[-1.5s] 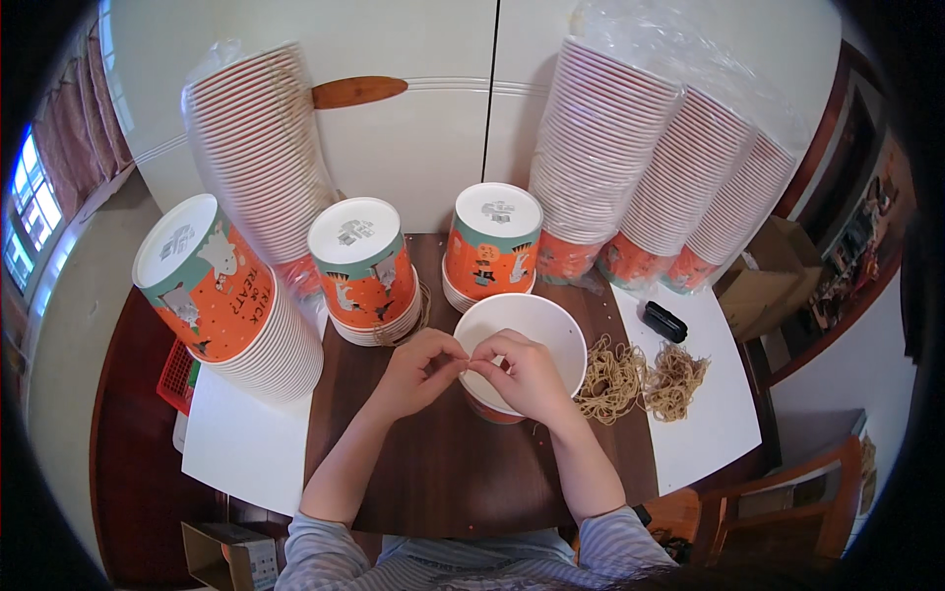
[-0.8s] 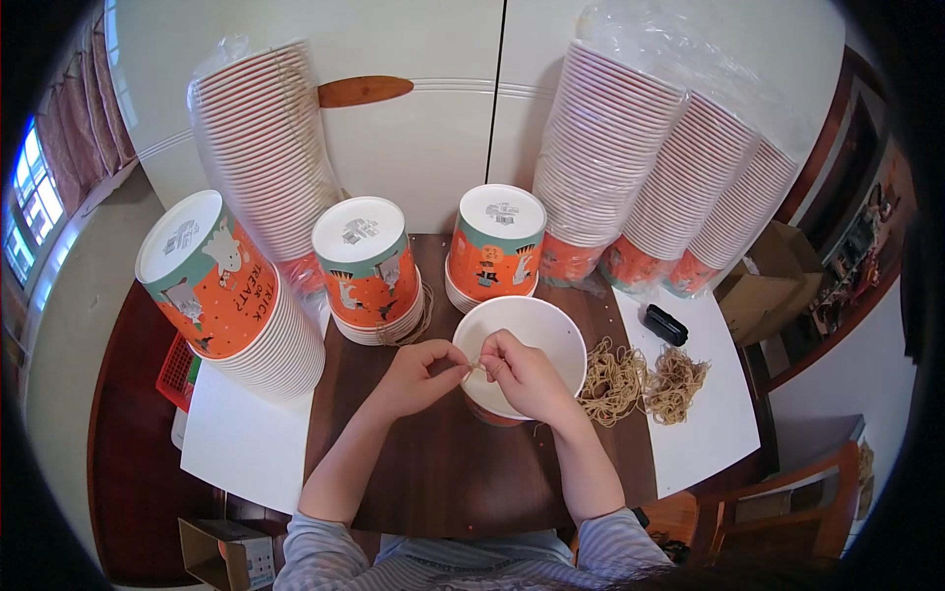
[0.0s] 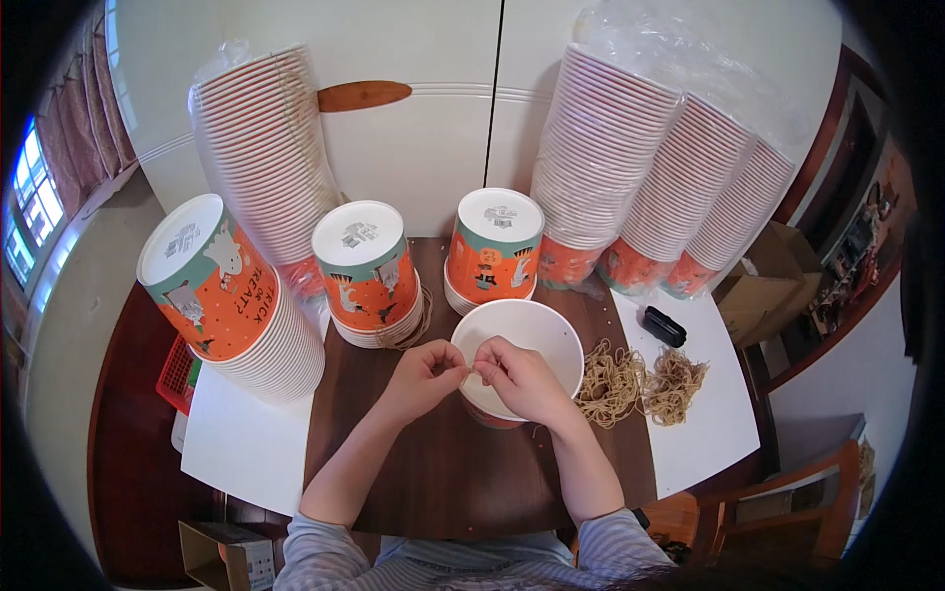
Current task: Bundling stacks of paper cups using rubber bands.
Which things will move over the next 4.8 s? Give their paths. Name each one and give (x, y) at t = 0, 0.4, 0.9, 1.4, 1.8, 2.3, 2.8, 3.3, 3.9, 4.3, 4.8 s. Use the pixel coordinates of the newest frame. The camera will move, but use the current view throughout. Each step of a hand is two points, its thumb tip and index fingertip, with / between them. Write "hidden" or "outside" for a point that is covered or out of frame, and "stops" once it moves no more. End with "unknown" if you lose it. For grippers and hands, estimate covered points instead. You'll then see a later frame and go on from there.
orange paper bucket with white inside: (517, 362) (516, 363) (518, 361) (516, 363) (515, 362) (515, 363) (515, 363) (513, 362) (513, 363) (516, 373) (511, 390)
piece of tan twine: (471, 369) (473, 368) (475, 368) (477, 365) (476, 364) (477, 365) (479, 362) (479, 361) (481, 393) (480, 470) (483, 487)
left hand: (464, 372)/(462, 370) (466, 368)/(464, 368) (462, 364)/(461, 359) (469, 374)/(468, 367) (468, 372)/(467, 366) (469, 372)/(466, 365) (471, 370)/(470, 364) (473, 367)/(471, 361) (459, 388)/(462, 381) (447, 466)/(449, 456) (476, 499)/(478, 495)
right hand: (478, 366)/(482, 363) (480, 363)/(485, 362) (482, 363)/(486, 360) (484, 359)/(488, 358) (484, 360)/(488, 359) (481, 360)/(487, 359) (482, 359)/(486, 359) (482, 362)/(490, 360) (489, 401)/(490, 387) (477, 490)/(468, 482) (475, 512)/(474, 507)

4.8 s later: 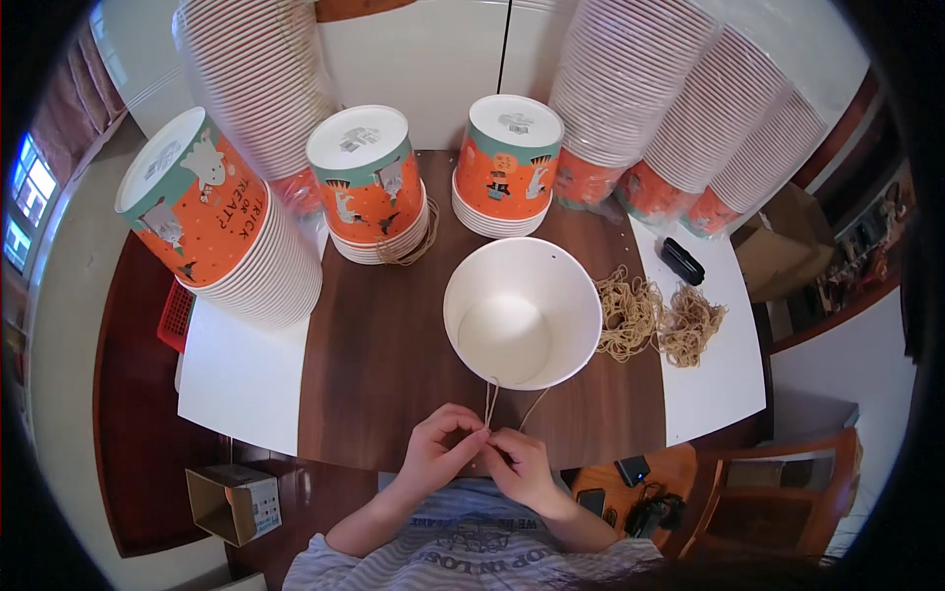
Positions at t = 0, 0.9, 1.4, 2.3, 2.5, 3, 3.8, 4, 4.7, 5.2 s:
orange paper bucket with white inside: (523, 313) (527, 318) (523, 315) (485, 360) stops
piece of tan twine: (489, 421) (473, 441) (475, 450) (631, 383) (624, 427) (574, 438) (412, 406) (414, 412) (441, 423) (423, 419)
left hand: (481, 434)/(483, 430) (484, 386)/(487, 389) (472, 381)/(473, 381) (545, 445)/(560, 426) (555, 437)/(563, 409) (539, 443)/(543, 428) (387, 391)/(384, 376) (386, 391)/(382, 375) (426, 419)/(425, 415) (407, 382)/(408, 380)
right hand: (480, 449)/(479, 443) (474, 475)/(467, 467) (460, 502)/(464, 494) (705, 359)/(689, 401) (690, 324)/(678, 358) (684, 319)/(666, 357) (492, 554)/(456, 537) (449, 488)/(432, 461) (472, 481)/(452, 469) (454, 379)/(445, 363)

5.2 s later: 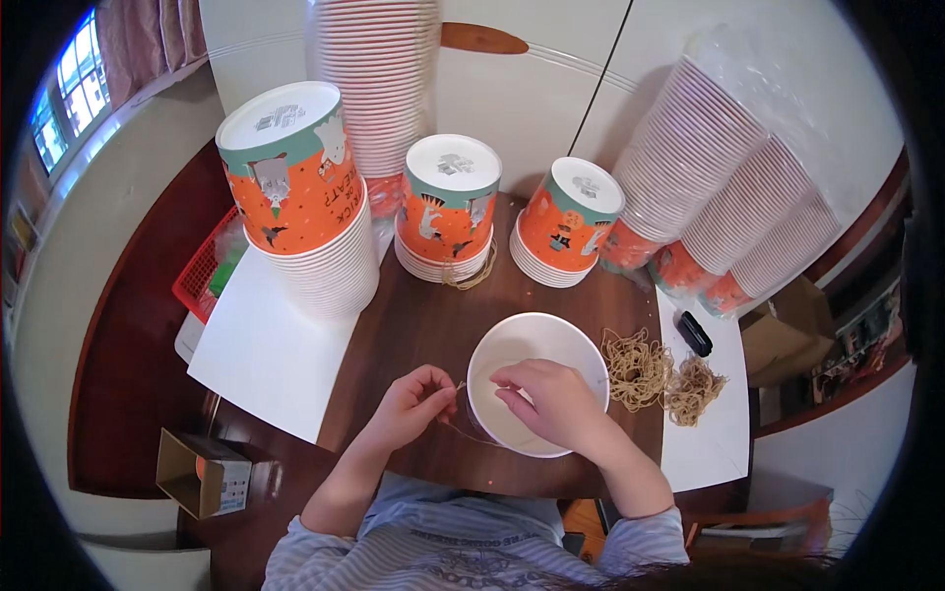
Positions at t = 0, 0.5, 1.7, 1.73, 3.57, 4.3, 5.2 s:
left hand: (451, 392)/(451, 391) (445, 408)/(452, 407) (466, 425)/(464, 415) (466, 425)/(464, 415) (454, 384)/(451, 382) (451, 386)/(451, 381) (451, 386)/(454, 372)
right hand: (504, 394)/(498, 379) (469, 426)/(460, 397) (475, 417)/(480, 410) (475, 417)/(480, 410) (484, 386)/(482, 374) (474, 392)/(469, 380) (473, 385)/(472, 377)

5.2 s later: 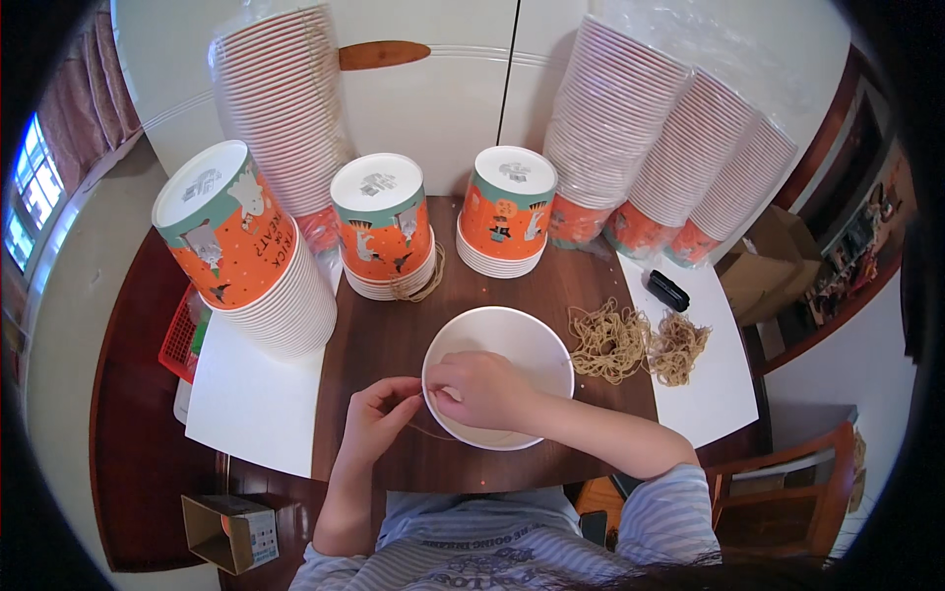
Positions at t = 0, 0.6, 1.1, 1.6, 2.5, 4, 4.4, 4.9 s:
piece of tan twine: (422, 426) (421, 417) (435, 402) (450, 408) (460, 409) (453, 376) (452, 367) (443, 362)
left hand: (419, 399)/(419, 385) (406, 421)/(407, 406) (418, 393)/(417, 380) (423, 377)/(423, 366) (439, 391)/(438, 382) (422, 365)/(420, 355) (432, 385)/(428, 369) (426, 382)/(421, 375)
right hand: (437, 394)/(435, 387) (453, 385)/(457, 382) (441, 385)/(439, 378) (440, 378)/(437, 368) (446, 360)/(446, 350) (441, 384)/(426, 378) (436, 375)/(416, 362) (439, 371)/(414, 354)

